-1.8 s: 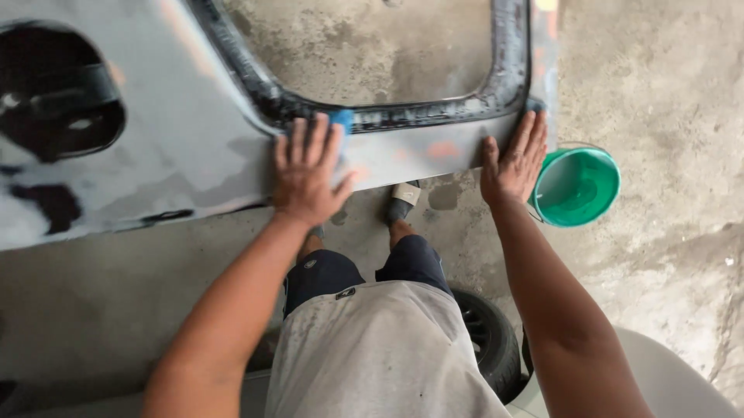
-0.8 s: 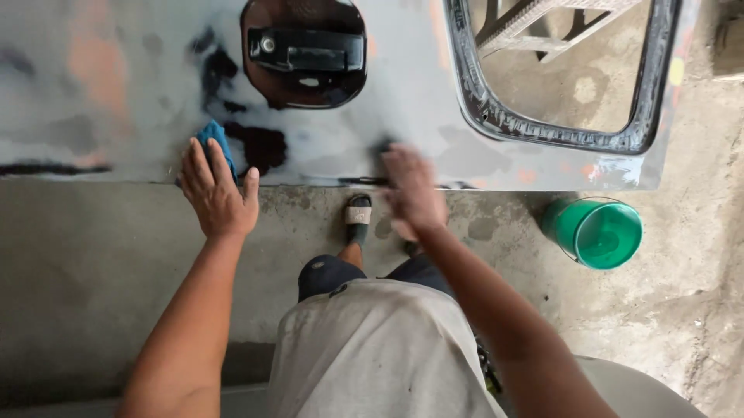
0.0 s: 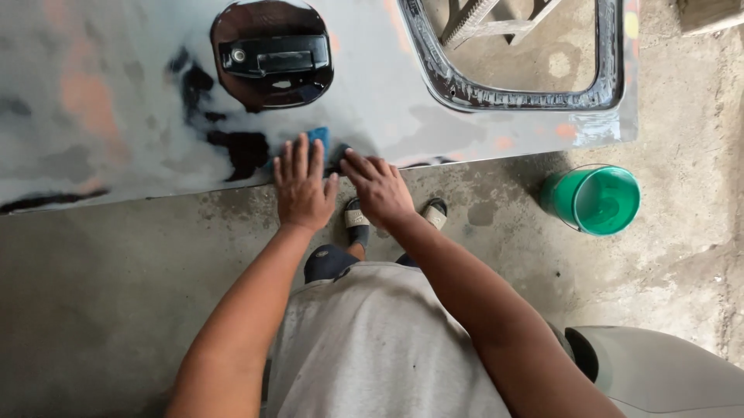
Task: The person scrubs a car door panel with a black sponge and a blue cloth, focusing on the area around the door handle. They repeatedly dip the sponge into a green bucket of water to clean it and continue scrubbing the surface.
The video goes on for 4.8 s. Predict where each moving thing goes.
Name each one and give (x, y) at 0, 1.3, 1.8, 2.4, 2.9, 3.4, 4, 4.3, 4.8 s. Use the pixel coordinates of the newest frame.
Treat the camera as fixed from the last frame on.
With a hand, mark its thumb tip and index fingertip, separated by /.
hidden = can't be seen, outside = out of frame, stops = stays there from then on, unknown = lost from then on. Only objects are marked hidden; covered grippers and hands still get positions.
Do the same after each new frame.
blue cloth: (312, 145) (452, 167) (603, 215) (574, 216) (574, 216) (570, 213) (558, 211) (622, 234) (641, 258)
black sanding sponge: (345, 157) (475, 182) (603, 247) (666, 259) (589, 237) (576, 231) (572, 229) (581, 222) (655, 242)
left hand: (335, 173)/(314, 138) (462, 164)/(464, 154) (608, 216)/(600, 212) (672, 256)/(667, 260) (589, 234)/(588, 237) (577, 231)/(576, 233) (572, 229)/(571, 230) (582, 220)/(580, 222) (652, 245)/(644, 249)
right hand: (371, 179)/(353, 153) (492, 182)/(493, 162) (606, 245)/(612, 240) (668, 263)/(668, 260) (609, 235)/(616, 233) (560, 215)/(563, 211) (559, 212)/(559, 209) (632, 241)/(625, 237) (661, 251)/(653, 242)

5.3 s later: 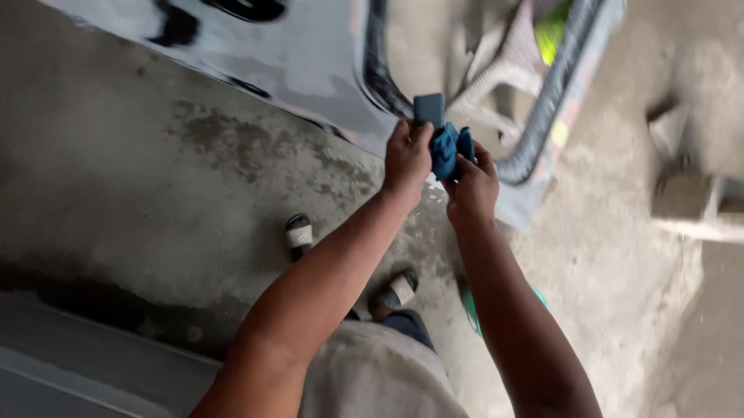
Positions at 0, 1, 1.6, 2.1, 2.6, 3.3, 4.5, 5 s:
blue cloth: (449, 151) (204, 153) outside (159, 59) (290, 70) (283, 71) (275, 69) (304, 62)
black sanding sponge: (428, 116) (197, 192) (162, 122) (145, 122) (201, 127) (170, 80) (184, 127) (151, 126)
left hand: (429, 124)/(430, 129) (192, 190)/(198, 198) (161, 124)/(158, 122) (145, 134)/(135, 122) (205, 155)/(196, 118) (211, 106)/(185, 83) (209, 155)/(193, 123) (182, 145)/(157, 122)
right hand: (461, 157)/(467, 139) (226, 183)/(211, 159) outside (178, 97)/(169, 67) (275, 96)/(287, 71) (276, 89)/(282, 71) (268, 100)/(275, 77) (285, 95)/(297, 70)

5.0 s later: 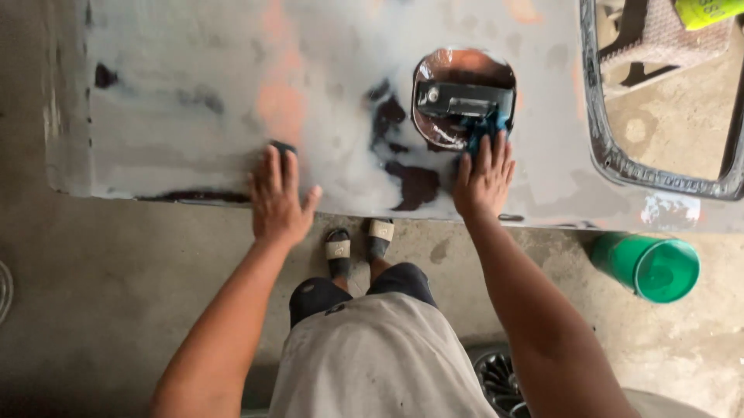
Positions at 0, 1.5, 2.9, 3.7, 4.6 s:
blue cloth: (486, 129) (475, 130) (474, 127) (470, 126) (451, 128)
black sanding sponge: (281, 156) (317, 125) (308, 135) (289, 125) (306, 120)
left hand: (316, 187)/(287, 151) (354, 162)/(322, 124) (347, 173)/(319, 135) (341, 159)/(312, 120) (355, 164)/(328, 120)
right hand: (455, 159)/(474, 135) (450, 149)/(467, 131) (450, 149)/(468, 131) (450, 149)/(464, 131) (429, 163)/(442, 133)

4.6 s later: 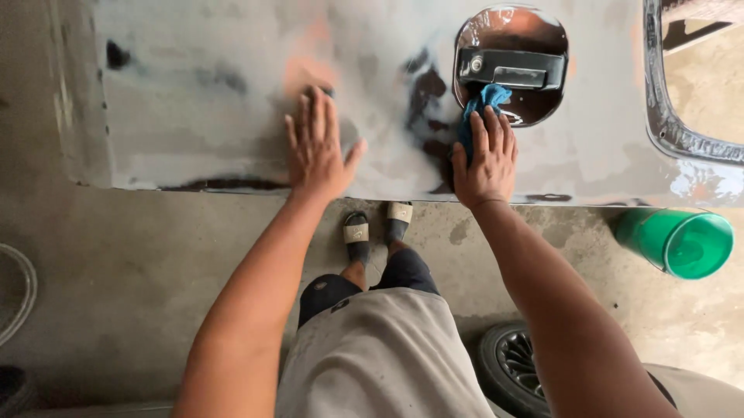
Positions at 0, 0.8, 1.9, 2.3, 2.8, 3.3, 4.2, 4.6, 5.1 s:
black sanding sponge: (319, 98) (381, 150) (321, 96) (326, 104) (330, 96) (322, 101) (319, 100) (355, 114) (331, 91)
left hand: (374, 148)/(343, 97) (393, 202)/(382, 148) (368, 146)/(331, 96) (372, 162)/(344, 110) (379, 144)/(344, 94) (368, 145)/(327, 100) (360, 140)/(322, 98) (384, 163)/(358, 114) (376, 131)/(335, 87)

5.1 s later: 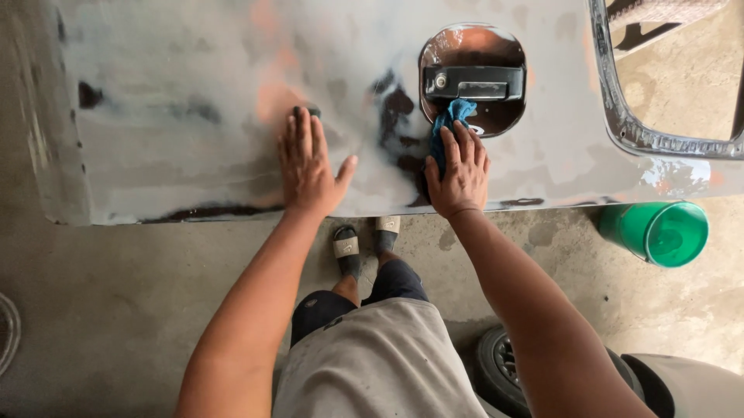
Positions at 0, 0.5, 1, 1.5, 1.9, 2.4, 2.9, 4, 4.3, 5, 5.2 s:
blue cloth: (453, 118) (454, 120) (456, 121) (455, 121) (453, 123) (454, 121) (453, 124) (455, 120) (331, 121) (382, 39) (366, 144)
black sanding sponge: (306, 117) (329, 116) (351, 137) (376, 154) (367, 148) (356, 144) (326, 137) (292, 103) (228, 133) (282, 58) (285, 43)
left hand: (353, 153)/(310, 114) (376, 159)/(333, 113) (386, 191)/(357, 137) (398, 210)/(384, 155) (397, 209)/(374, 152) (379, 200)/(360, 147) (356, 190)/(332, 139) (340, 140)/(291, 103) (286, 152)/(237, 133) (334, 88)/(288, 61) (333, 67)/(286, 43)
right hand: (430, 164)/(444, 129) (430, 164)/(445, 130) (431, 163)/(447, 129) (430, 163)/(446, 129) (430, 164)/(446, 130) (430, 164)/(446, 130) (432, 164)/(448, 131) (436, 161)/(449, 129) (351, 180)/(338, 146) (396, 122)/(385, 79) (405, 172)/(383, 144)

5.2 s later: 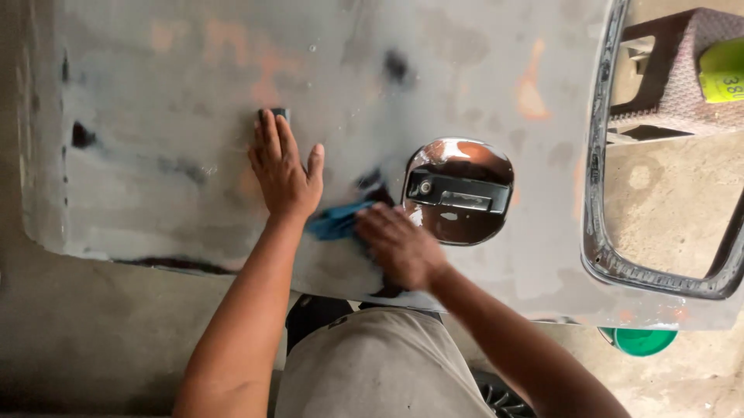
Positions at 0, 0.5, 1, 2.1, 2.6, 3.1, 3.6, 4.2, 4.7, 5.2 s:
blue cloth: (343, 221) (547, 117) (555, 129) (556, 133) (554, 135) (553, 134) (556, 134) stops
black sanding sponge: (274, 118) (287, 79) (322, 55) (450, 109) (428, 98) (391, 65) (355, 49) (432, 91) (449, 101) (466, 115)
left hand: (319, 146)/(277, 115) (348, 113)/(297, 74) (379, 90)/(330, 51) (453, 164)/(447, 106) (440, 161)/(435, 108) (431, 136)/(413, 80) (401, 100)/(368, 49) (452, 156)/(439, 95) (458, 169)/(454, 108) (468, 178)/(472, 121)
right hand: (376, 255)/(360, 223) (523, 168)/(542, 143) (523, 161)/(559, 149) stops

